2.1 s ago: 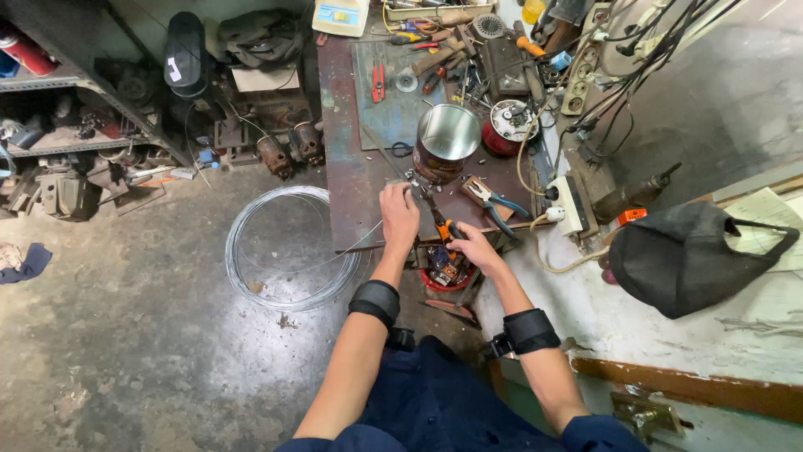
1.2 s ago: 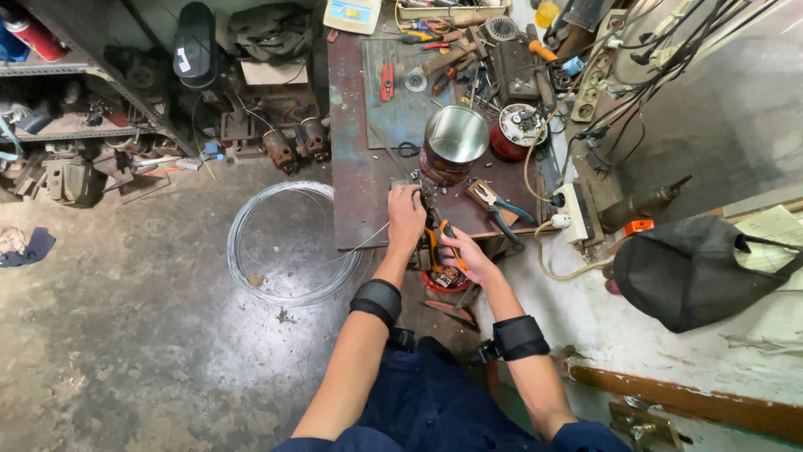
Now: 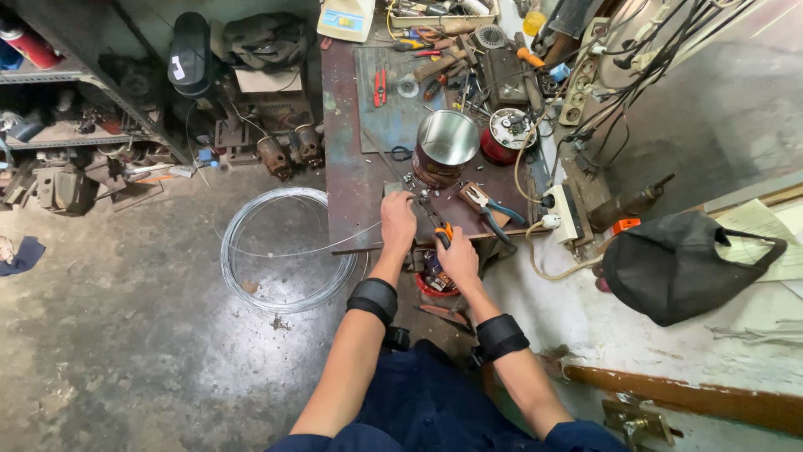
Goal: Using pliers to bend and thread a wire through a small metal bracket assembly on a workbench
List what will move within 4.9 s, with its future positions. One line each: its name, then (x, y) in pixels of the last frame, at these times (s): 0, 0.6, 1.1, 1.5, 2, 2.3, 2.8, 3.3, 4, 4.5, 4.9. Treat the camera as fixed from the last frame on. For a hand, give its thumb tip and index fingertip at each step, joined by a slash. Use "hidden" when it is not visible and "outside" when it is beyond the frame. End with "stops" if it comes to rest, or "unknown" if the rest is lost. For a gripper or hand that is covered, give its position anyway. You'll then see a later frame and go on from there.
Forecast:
long strand of steel wire: (307, 251) (329, 258) (310, 240) (327, 255) (283, 238) (318, 194) (306, 164) stops
left hand: (409, 202)/(412, 195) (411, 200)/(411, 194) (406, 200)/(410, 191) (387, 196)/(387, 192) (390, 194)/(390, 189) (400, 196)/(392, 182) (424, 231)/(420, 210) (430, 238)/(420, 213) (428, 220)/(420, 213) stops
right hand: (435, 238)/(452, 233) (443, 237)/(463, 220) (432, 233)/(450, 207) (433, 233)/(451, 207) (433, 238)/(450, 211) (433, 238)/(450, 212) (430, 238)/(448, 211) (429, 238)/(446, 210) (420, 208)/(414, 191) (421, 206)/(418, 200) (423, 211)/(426, 201)

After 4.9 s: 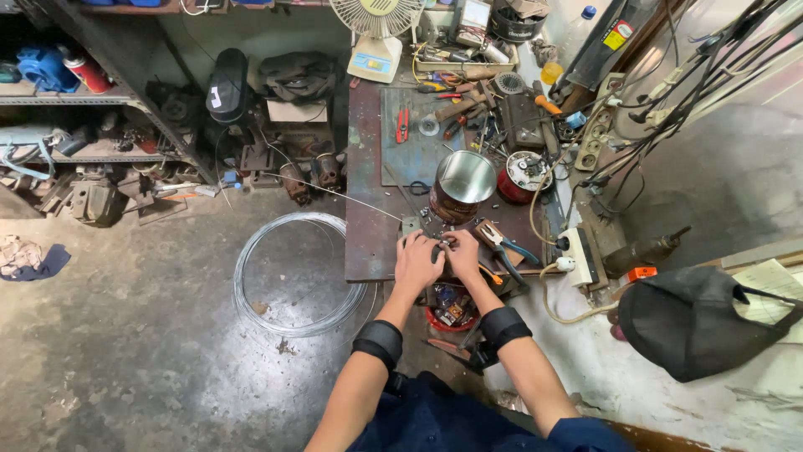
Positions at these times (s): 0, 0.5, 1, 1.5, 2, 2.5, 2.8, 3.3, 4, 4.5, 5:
blue-handled combination pliers: (503, 246) (503, 246) (503, 246) (503, 246) (499, 243) (499, 242) (499, 243) (497, 244) (477, 253) (464, 254) (463, 257)
right hand: (440, 244)/(444, 234) (444, 252)/(447, 247) (442, 252)/(454, 234) (489, 265)/(504, 256) (494, 265)/(503, 249) (495, 260)/(506, 251) (493, 259)/(504, 250) (493, 261)/(504, 248) (481, 271)/(490, 265) (468, 273)/(473, 259) (465, 273)/(479, 248)

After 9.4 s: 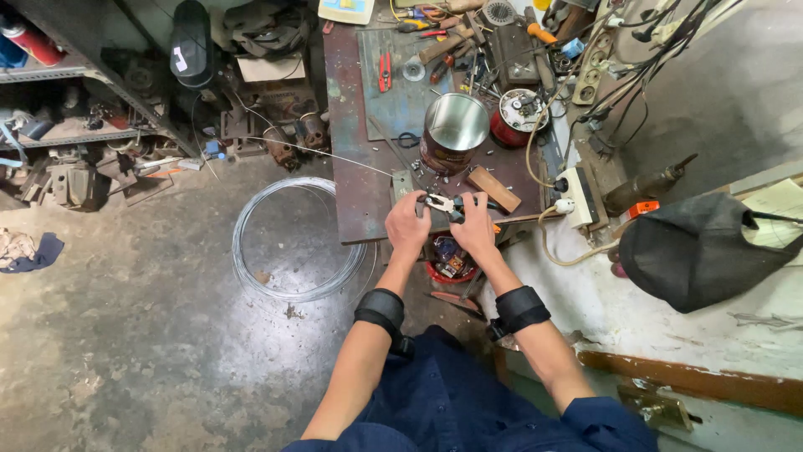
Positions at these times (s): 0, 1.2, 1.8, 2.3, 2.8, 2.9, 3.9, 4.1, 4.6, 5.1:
blue-handled combination pliers: (454, 207) (493, 188) stops
small bent wire piece: (425, 198) (427, 200) (428, 200) (431, 199) (467, 155) (466, 150) hidden hidden hidden hidden
left hand: (426, 206)/(422, 193) (430, 206)/(426, 196) (434, 206)/(425, 191) (431, 209)/(427, 185) (433, 207)/(423, 187) (432, 206)/(423, 188) (432, 203)/(424, 191) (432, 202)/(425, 191) (431, 203)/(424, 192) (414, 192)/(404, 179)
right hand: (453, 221)/(460, 198) (486, 204)/(504, 184) (467, 194)/(484, 171) (435, 204)/(435, 199) (463, 157)/(468, 150) (464, 152)/(469, 145) (447, 225)/(458, 195) (445, 224)/(456, 193) (446, 243)/(454, 194) (449, 243)/(455, 195)

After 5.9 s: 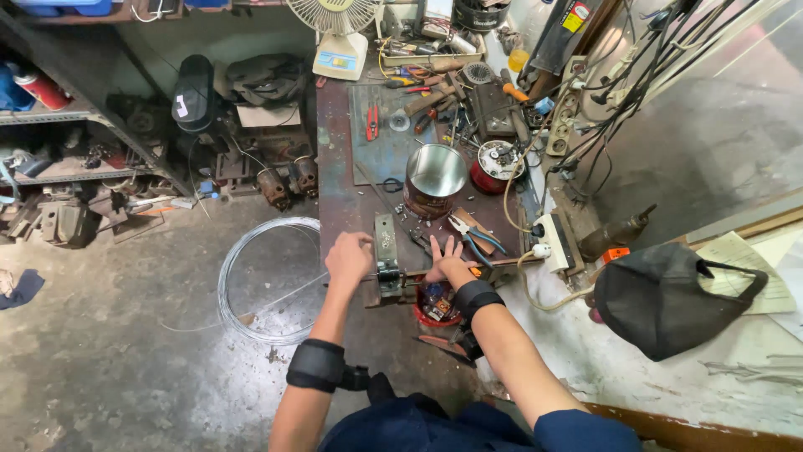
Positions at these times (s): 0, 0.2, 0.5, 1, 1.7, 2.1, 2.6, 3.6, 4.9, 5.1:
long strand of steel wire: (266, 308) (287, 314) (286, 323) (317, 355) (323, 348) (323, 353) (323, 350) (313, 341) (317, 346) (316, 347)
metal bending jig lever: (413, 279) (413, 279) (413, 279) (413, 279) (413, 279) (413, 279) (413, 279) (413, 279) (398, 263) (396, 256)
left hand: (368, 246)/(369, 240) (372, 268)/(372, 261) (374, 274)/(373, 267) (373, 275)/(370, 270) (371, 277)/(367, 272) (368, 277)/(364, 274) (368, 279)/(367, 273) (364, 279)/(363, 273) (364, 281)/(362, 268) (365, 281)/(362, 265)
right hand: (424, 283)/(432, 235) (423, 285)/(431, 237) (423, 285)/(432, 235) (425, 283)/(432, 232) (419, 284)/(429, 232) (417, 279)/(427, 233) (420, 280)/(427, 233) (411, 265)/(421, 234) (403, 266)/(399, 258) (402, 256)/(396, 250)

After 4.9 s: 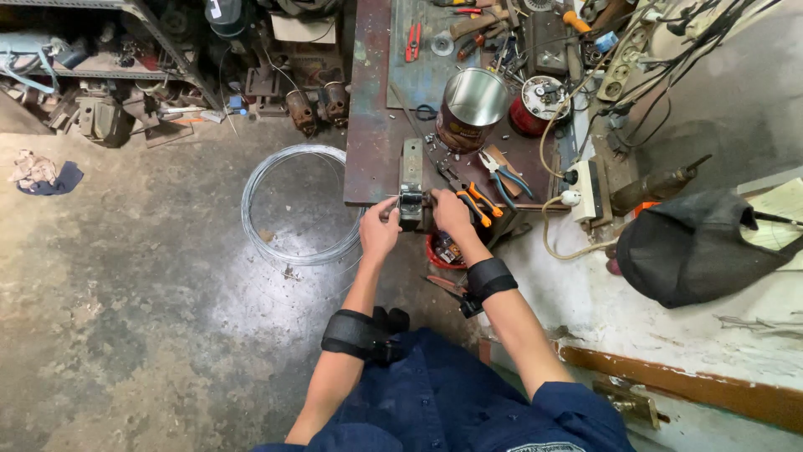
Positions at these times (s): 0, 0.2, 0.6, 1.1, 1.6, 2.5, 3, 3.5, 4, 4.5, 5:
long strand of steel wire: (345, 266) (344, 267) (346, 266) (347, 266) (346, 266) (355, 279) (345, 277) (346, 267) stops
metal bending jig lever: (430, 198) (429, 191) (428, 180) (428, 180) (427, 189) (431, 201) (429, 199) (428, 177) (429, 180) stops
left hand: (396, 210)/(395, 198) (397, 211)/(396, 195) (398, 213)/(398, 198) (399, 214)/(399, 199) (400, 214)/(400, 198) (372, 207)/(374, 199) (396, 210)/(396, 197) stops
right hand: (436, 202)/(431, 194) (436, 192)/(430, 185) (431, 176)/(430, 172) (432, 177)/(429, 172) (436, 196)/(429, 183) (432, 207)/(430, 202) (431, 204)/(429, 199) (433, 176)/(431, 170) (434, 176)/(431, 170) (433, 179)/(431, 174) (434, 187)/(431, 180)

